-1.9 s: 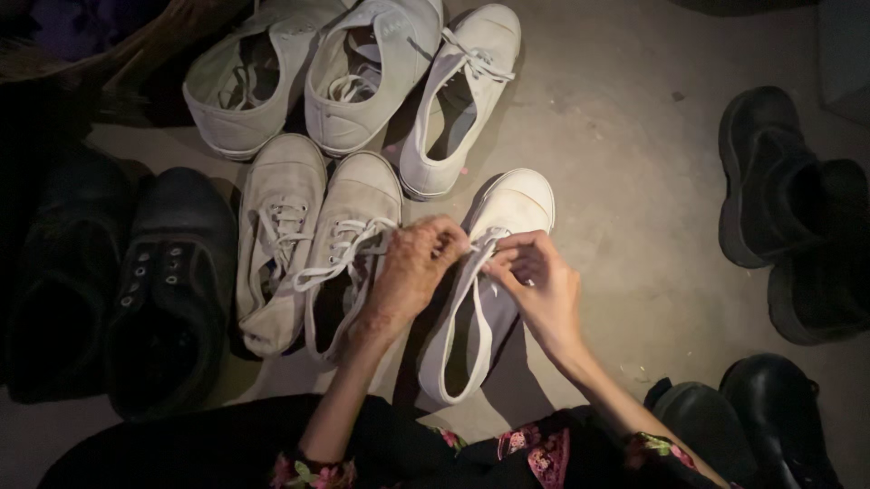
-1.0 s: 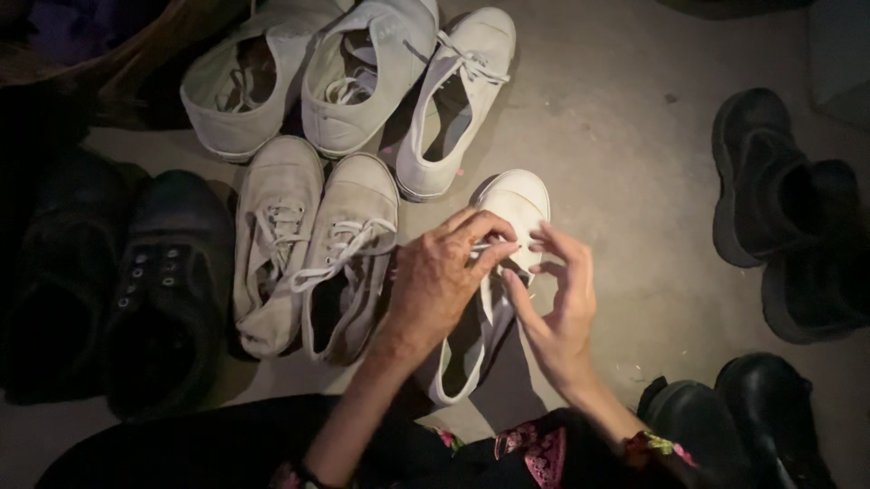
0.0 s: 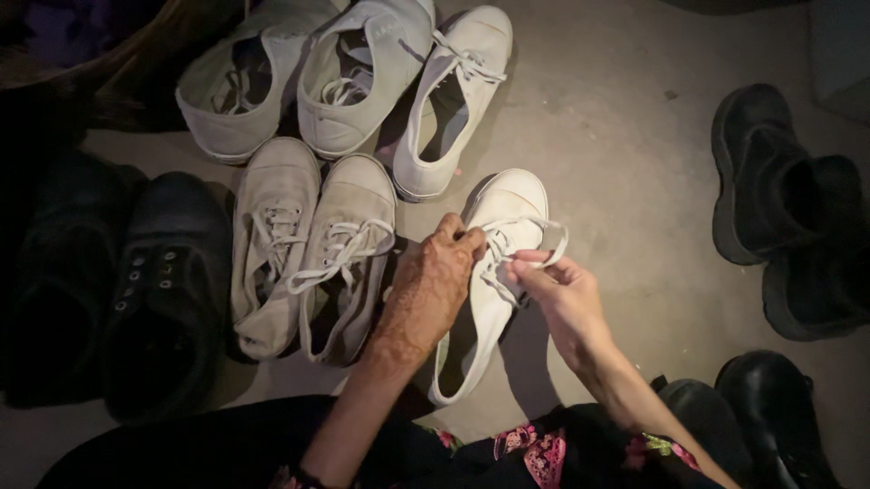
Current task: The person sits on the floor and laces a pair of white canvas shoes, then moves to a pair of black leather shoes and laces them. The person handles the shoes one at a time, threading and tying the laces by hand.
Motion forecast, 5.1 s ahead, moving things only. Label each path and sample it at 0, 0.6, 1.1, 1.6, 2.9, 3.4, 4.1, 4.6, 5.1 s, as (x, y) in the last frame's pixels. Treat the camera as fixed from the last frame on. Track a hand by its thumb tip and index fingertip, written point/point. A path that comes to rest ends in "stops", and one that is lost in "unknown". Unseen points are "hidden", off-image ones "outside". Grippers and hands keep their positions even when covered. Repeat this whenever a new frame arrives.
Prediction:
left hand: (472, 255)/(478, 249) (479, 259)/(490, 258) (454, 254)/(473, 236) (377, 167)/(393, 171) (491, 298)/(478, 243) (469, 270)/(469, 254) (471, 268)/(464, 261) (332, 163)/(335, 165) (493, 263)/(487, 263)
right hand: (525, 269)/(521, 260) (508, 271)/(518, 258) (557, 243)/(544, 233) (561, 232)/(552, 230) (714, 192)/(705, 185) (497, 272)/(490, 264) (487, 274)/(496, 264) (489, 299)/(502, 287) (545, 261)/(533, 275)

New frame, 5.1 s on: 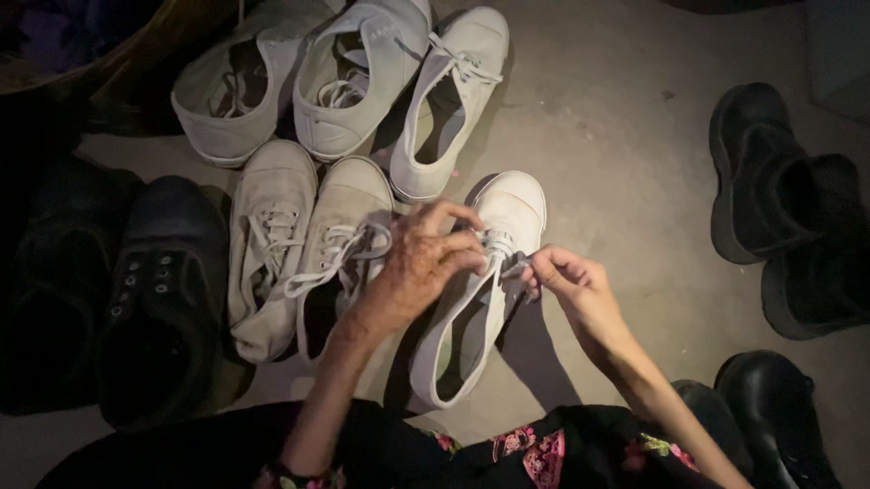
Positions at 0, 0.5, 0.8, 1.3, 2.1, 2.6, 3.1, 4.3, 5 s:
left hand: (488, 262)/(482, 262) (482, 242)/(501, 240) (523, 286)/(520, 250) (481, 229)/(500, 239) (496, 266)/(517, 258) (466, 249)/(493, 244) (474, 258)/(492, 245) (456, 246)/(466, 237) (474, 276)/(461, 257)
right hand: (540, 259)/(528, 274) (556, 242)/(543, 259) (542, 248)/(529, 250) (539, 235)/(539, 223) (504, 267)/(508, 242) (515, 254)/(500, 244) (500, 258)/(494, 250) (564, 233)/(546, 248) (521, 266)/(524, 235)

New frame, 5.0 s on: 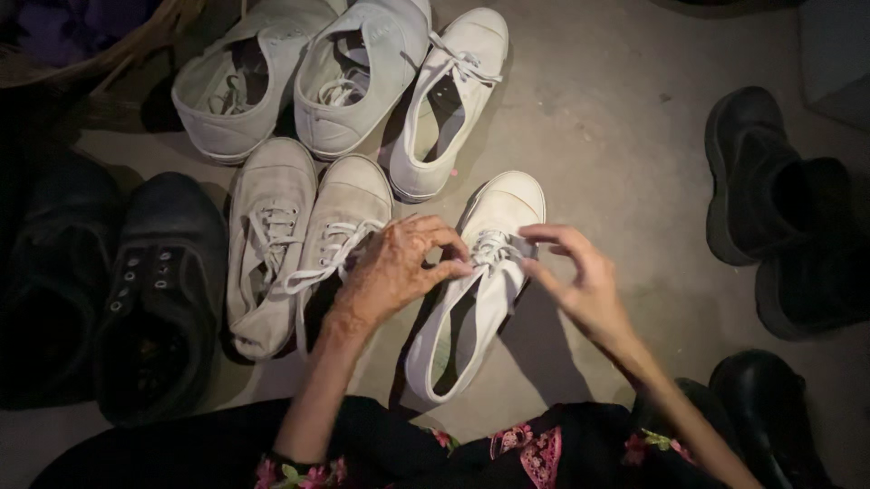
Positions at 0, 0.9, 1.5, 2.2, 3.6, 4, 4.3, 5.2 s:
left hand: (475, 274)/(462, 255) (465, 295)/(461, 229) (448, 277)/(450, 222) (462, 289)/(451, 225) (486, 254)/(480, 259) (444, 237)/(454, 257) (460, 242)/(475, 250) (496, 293)/(497, 250)
right hand: (522, 265)/(525, 234) (458, 293)/(501, 228) (510, 283)/(488, 235) (509, 287)/(504, 252) (511, 263)/(510, 255) (530, 271)/(521, 274) (515, 268)/(516, 259) (509, 273)/(517, 245)

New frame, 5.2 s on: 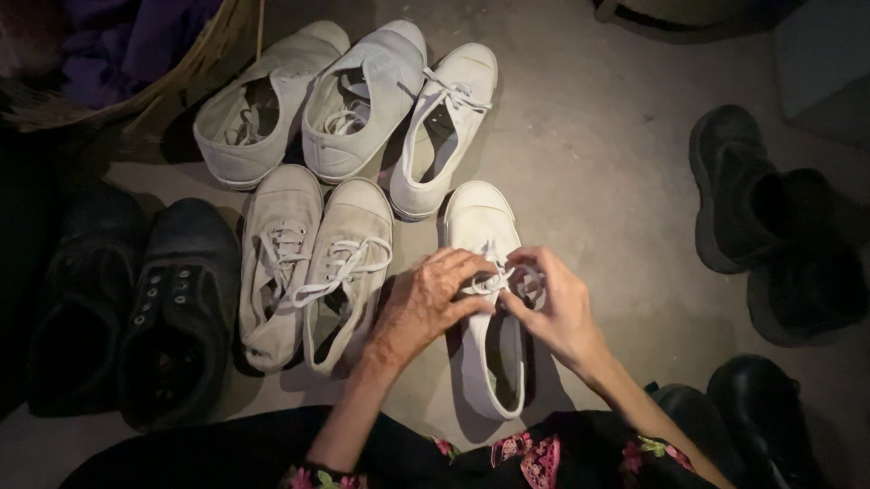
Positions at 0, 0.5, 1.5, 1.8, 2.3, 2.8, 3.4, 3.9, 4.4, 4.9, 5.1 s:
left hand: (494, 310)/(493, 269) (490, 287)/(485, 265) (488, 285)/(488, 282) (490, 292)/(487, 249) (482, 303)/(479, 258) (474, 287)/(470, 268) (472, 280)/(479, 268) (479, 295)/(483, 286) (478, 300)/(476, 258) (507, 321)/(476, 300) (496, 314)/(479, 300)
right hand: (506, 290)/(513, 262) (505, 285)/(503, 269) (491, 303)/(498, 257) (507, 289)/(502, 254) (514, 294)/(500, 276) (512, 284)/(513, 275) (534, 279)/(499, 259) (521, 300)/(499, 281) (538, 299)/(509, 270) (521, 303)/(519, 284) (525, 295)/(518, 280)

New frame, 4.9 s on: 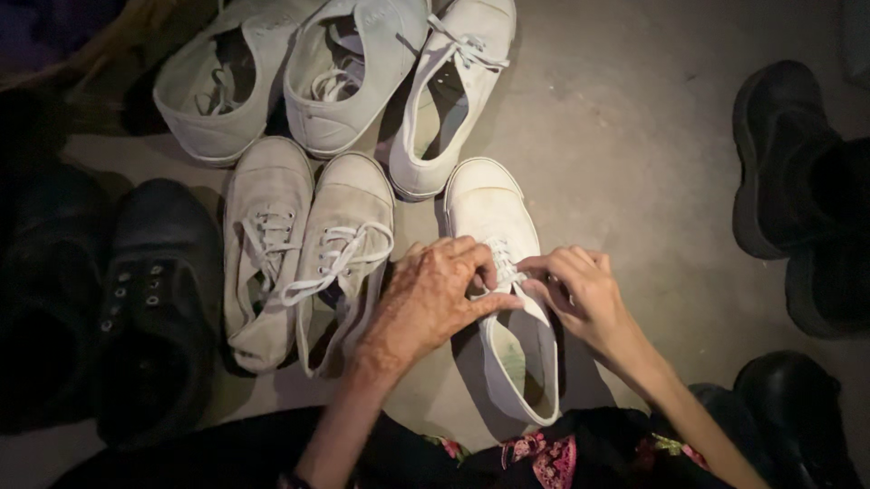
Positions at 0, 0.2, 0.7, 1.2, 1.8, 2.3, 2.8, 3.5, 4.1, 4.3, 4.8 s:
left hand: (514, 307)/(481, 285) (503, 300)/(484, 285) (487, 296)/(481, 286) (485, 230)/(498, 252) (507, 249)/(512, 238) (503, 253)/(508, 235) (488, 250)/(478, 222) (511, 257)/(505, 255) (501, 264)/(484, 259) (504, 260)/(497, 263) (510, 273)/(511, 259)
right hand: (528, 288)/(526, 269) (533, 279)/(526, 264) (546, 275)/(536, 260) (542, 262)/(535, 256) (544, 254)/(542, 244) (534, 251)/(540, 225) (531, 255)/(515, 202) (523, 235)/(515, 210) (531, 267)/(520, 247) (517, 284)/(517, 277) (516, 270)/(531, 221)

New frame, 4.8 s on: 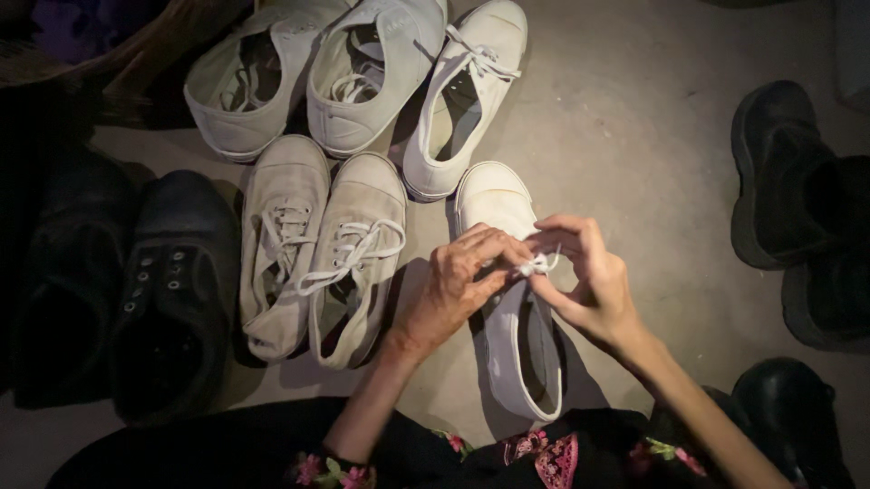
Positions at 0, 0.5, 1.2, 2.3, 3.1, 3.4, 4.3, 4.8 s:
white canvas shoe: (510, 289) (508, 287) (507, 288) (547, 235) (545, 236) (549, 242) (691, 133) (691, 141)
white canvas shoe: (465, 98) (465, 98) (465, 98) (475, 213) (469, 220) (474, 228) (617, 135) (620, 138)
left hand: (522, 275)/(524, 261) (501, 284)/(523, 271) (486, 292)/(480, 265) (451, 285)/(447, 258) (489, 345)/(484, 335) (495, 335)/(499, 322) (378, 246)/(367, 232) (326, 282)/(273, 270)
right hand: (527, 272)/(543, 225) (545, 254)/(532, 233) (537, 274)/(546, 251) (574, 268)/(581, 248) (528, 345)/(506, 268) (510, 375)/(499, 297) (610, 226)/(645, 190) (623, 237)/(669, 203)

